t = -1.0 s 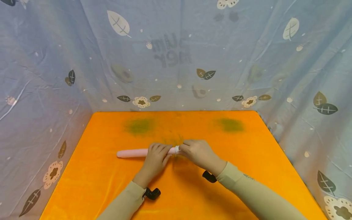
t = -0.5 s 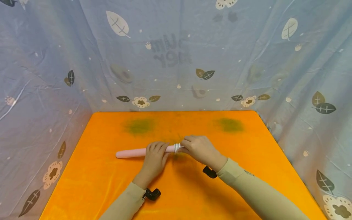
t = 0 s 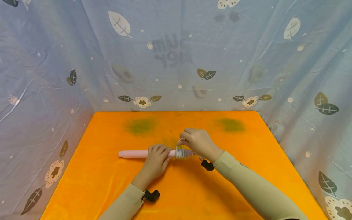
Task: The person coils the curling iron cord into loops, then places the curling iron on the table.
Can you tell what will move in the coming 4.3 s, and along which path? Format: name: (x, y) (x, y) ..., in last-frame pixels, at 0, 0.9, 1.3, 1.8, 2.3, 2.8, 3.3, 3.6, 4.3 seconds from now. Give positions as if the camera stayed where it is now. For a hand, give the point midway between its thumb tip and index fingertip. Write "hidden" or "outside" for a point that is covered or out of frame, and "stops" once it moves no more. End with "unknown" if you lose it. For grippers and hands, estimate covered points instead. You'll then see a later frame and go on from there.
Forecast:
pink curling iron with white cord: (157, 153) (157, 153) (156, 148) (150, 142) (150, 144) (154, 152) (154, 157) (155, 161) (156, 161)
left hand: (173, 155) (171, 153) (169, 147) (163, 139) (163, 140) (169, 151) (172, 159) (173, 163) (173, 164)
right hand: (182, 143) (185, 141) (187, 150) (183, 162) (177, 173) (176, 169) (181, 159) (182, 153) (190, 139)

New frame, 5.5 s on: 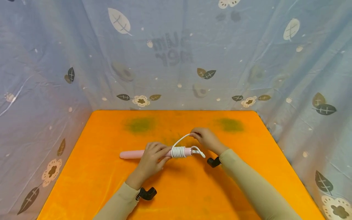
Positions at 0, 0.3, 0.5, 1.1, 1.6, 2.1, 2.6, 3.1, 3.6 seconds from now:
pink curling iron with white cord: (157, 153) (157, 151) (155, 150) (155, 149) (155, 155) (157, 158) (158, 162) (159, 161) (157, 154)
left hand: (172, 154) (172, 150) (170, 149) (171, 146) (174, 154) (175, 160) (176, 166) (176, 164) (173, 154)
right hand: (190, 138) (186, 148) (185, 154) (180, 173) (181, 169) (181, 165) (182, 152) (181, 149) (178, 161)

